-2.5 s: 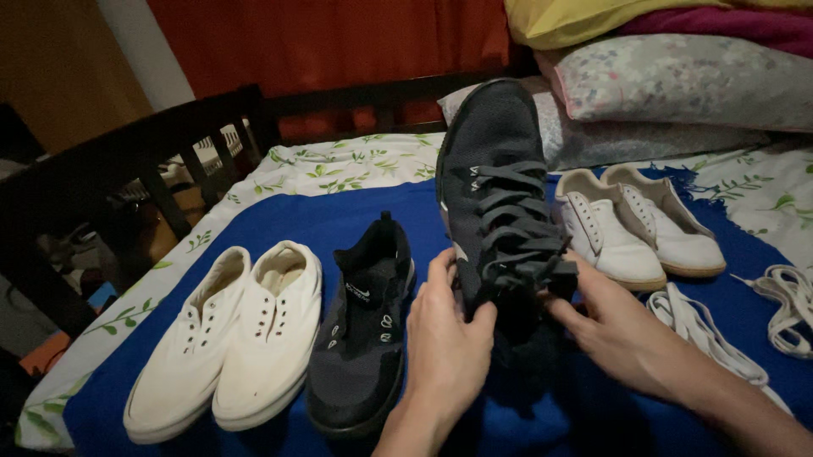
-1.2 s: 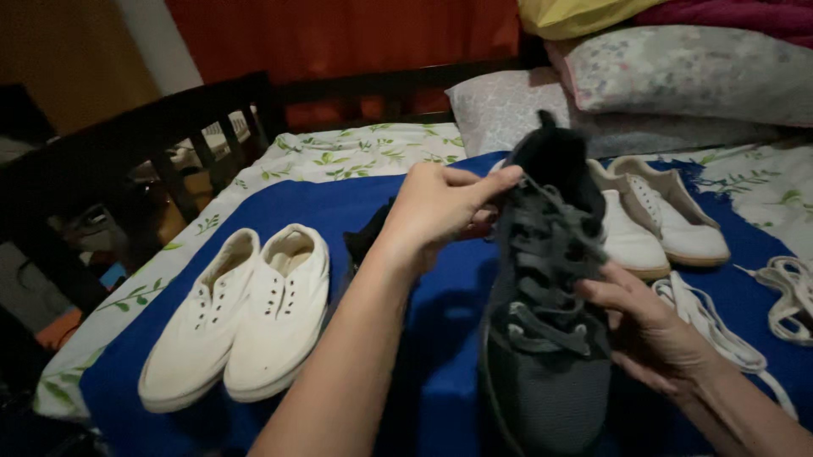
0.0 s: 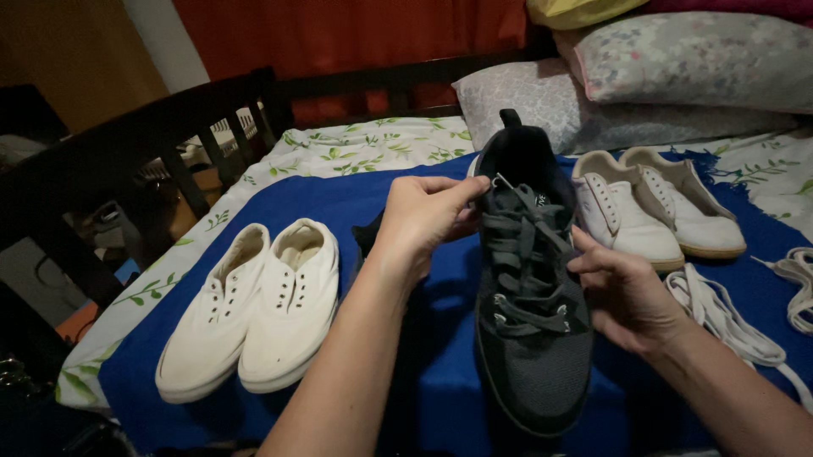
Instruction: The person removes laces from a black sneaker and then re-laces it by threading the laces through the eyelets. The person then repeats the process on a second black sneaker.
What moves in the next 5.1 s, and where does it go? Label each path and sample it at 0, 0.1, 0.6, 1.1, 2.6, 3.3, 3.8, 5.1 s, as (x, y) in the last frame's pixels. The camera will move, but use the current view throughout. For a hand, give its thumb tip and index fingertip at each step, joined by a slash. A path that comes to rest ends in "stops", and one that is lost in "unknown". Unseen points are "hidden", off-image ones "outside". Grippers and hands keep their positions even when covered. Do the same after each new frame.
black sneaker with gray laces: (531, 277) (531, 276) (533, 283) (527, 298) (478, 198) (483, 189) stops
unlaced black Nike sneaker: (367, 244) (367, 244) (367, 244) (367, 244) (367, 244) (367, 244) (399, 247) (545, 341)
dark gray shoelace: hidden hidden hidden hidden (543, 238) (550, 255) (542, 261) hidden
left hand: (482, 180)/(483, 197) (482, 181)/(482, 199) (483, 186)/(483, 199) (490, 200)/(468, 219) (453, 151)/(443, 151) (452, 140)/(443, 138) (407, 195)/(387, 195) (528, 286)/(534, 259)
right hand: (578, 265)/(545, 220) (577, 265)/(545, 221) (576, 265)/(548, 231) (573, 285)/(543, 245) (563, 263)/(562, 261) (538, 250)/(553, 265) (519, 268)/(547, 262) (574, 262)/(565, 290)

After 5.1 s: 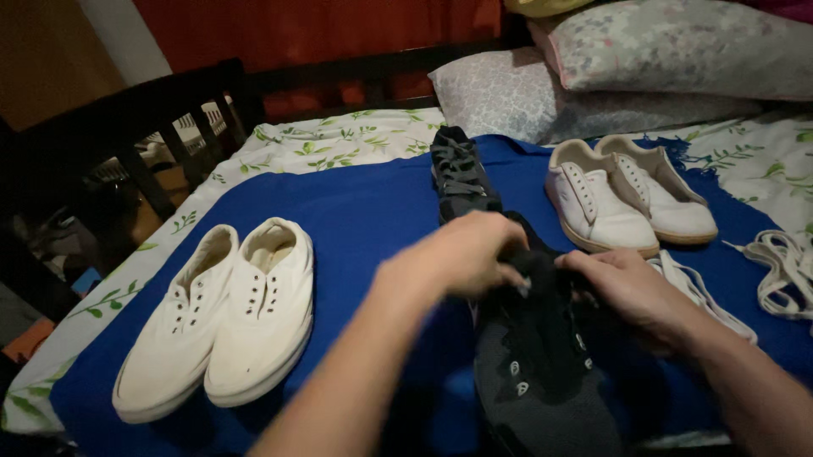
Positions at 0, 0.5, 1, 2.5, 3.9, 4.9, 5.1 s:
unlaced black Nike sneaker: (536, 349) (540, 350) (538, 344) (479, 335) stops
dark gray shoelace: hidden hidden hidden (537, 274) (544, 291) (526, 235) (533, 268)
left hand: (515, 284)/(519, 256) (544, 258)/(536, 253) (527, 276)/(514, 278) (458, 284)/(463, 279) (485, 285)/(459, 283) (427, 207)/(434, 216) (481, 202)/(484, 215)
right hand: (561, 257)/(552, 286) (562, 255)/(572, 290) (558, 249)/(556, 281) (484, 283)/(512, 287) (509, 237)/(510, 235) (585, 172)/(578, 170) (506, 193)/(493, 201)

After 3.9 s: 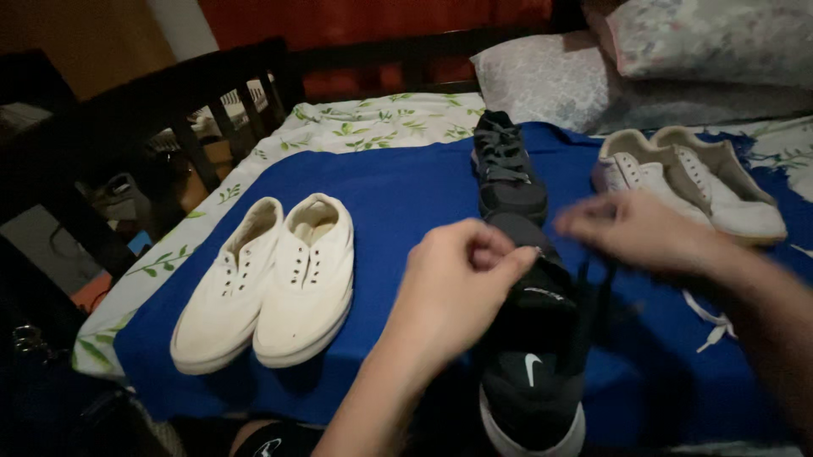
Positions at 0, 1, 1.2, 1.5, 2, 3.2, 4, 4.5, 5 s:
dark gray shoelace: (591, 286) (578, 226) (584, 261) (576, 258) (559, 261) (548, 273) (548, 268) (544, 270) (540, 269)
left hand: (542, 272)/(509, 269) (478, 190)/(483, 201) (534, 189)/(535, 203) (532, 215)/(527, 220) (535, 254)/(503, 246) (539, 266)/(506, 255) (529, 257)/(519, 256) stops
right hand: (559, 228)/(558, 226) (648, 165)/(638, 163) (563, 181)/(545, 189) (554, 210)/(552, 222) (552, 244)/(548, 241) (546, 255)/(539, 259) (547, 250)/(546, 255) (542, 253)/(540, 262) (546, 255)/(537, 259)

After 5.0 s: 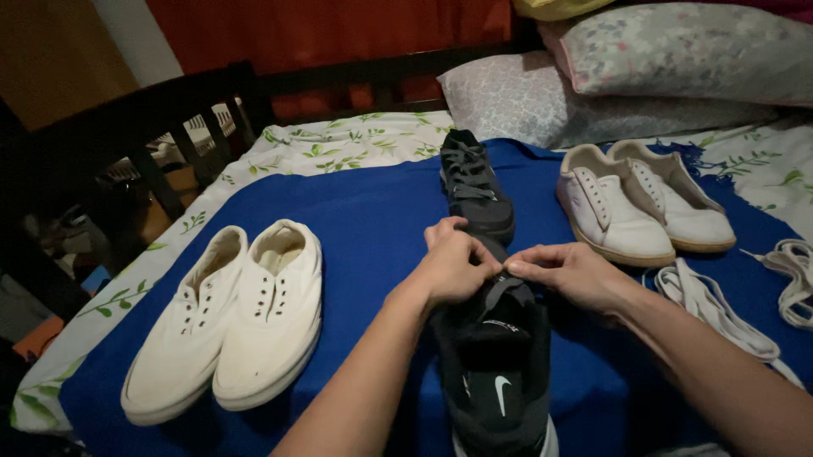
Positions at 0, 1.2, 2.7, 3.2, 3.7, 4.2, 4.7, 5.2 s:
unlaced black Nike sneaker: (495, 340) (502, 341) (505, 350) (504, 351) (509, 349) stops
dark gray shoelace: (511, 283) (513, 285) (524, 294) (523, 296) (523, 292) (523, 292) (525, 289) (528, 287)
right hand: (515, 269)/(507, 273) (513, 265)/(515, 260) stops

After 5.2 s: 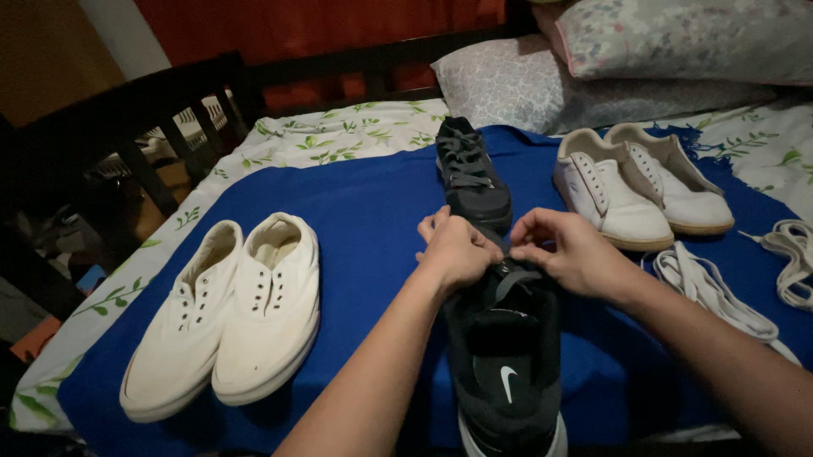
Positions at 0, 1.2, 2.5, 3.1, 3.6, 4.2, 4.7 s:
left hand: (502, 261)/(500, 256) (495, 264)/(491, 262) (495, 261)/(494, 253) (491, 256)/(477, 258) (484, 232)/(475, 232) (496, 264)/(488, 266) (498, 264)/(489, 266)
right hand: (513, 257)/(513, 246) (518, 252)/(515, 238) (513, 254)/(509, 243) (511, 254)/(509, 245) (498, 251)/(490, 253) (516, 230)/(505, 226) (497, 246)/(487, 231)

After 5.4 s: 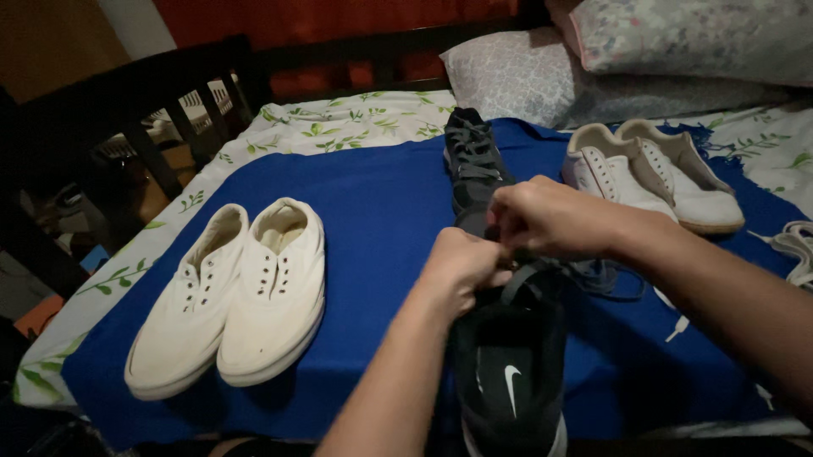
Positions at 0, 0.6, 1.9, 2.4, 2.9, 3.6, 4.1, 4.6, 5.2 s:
unlaced black Nike sneaker: (508, 330) (511, 329) (518, 334) (527, 342) (533, 340) (532, 329) (533, 329) (539, 326) (530, 325)
dark gray shoelace: (547, 268) (523, 276) (502, 248) (422, 246) (580, 229) (533, 218) (530, 216) (503, 245) (536, 229)
left hand: (509, 259)/(507, 262) (504, 273)/(502, 259) (462, 222)/(467, 223) (221, 182)/(223, 173) (494, 264)/(484, 258) (492, 232)/(475, 239) (488, 235)/(477, 252) (408, 241)/(416, 254) (497, 236)/(484, 243)
right hand: (507, 250)/(498, 224) (513, 261)/(509, 243) (533, 279)/(534, 281) (563, 287)/(573, 293) (652, 160)/(635, 181) (537, 226)/(523, 225) (531, 224)/(523, 227) (535, 225)/(526, 234) (529, 231)/(527, 253)

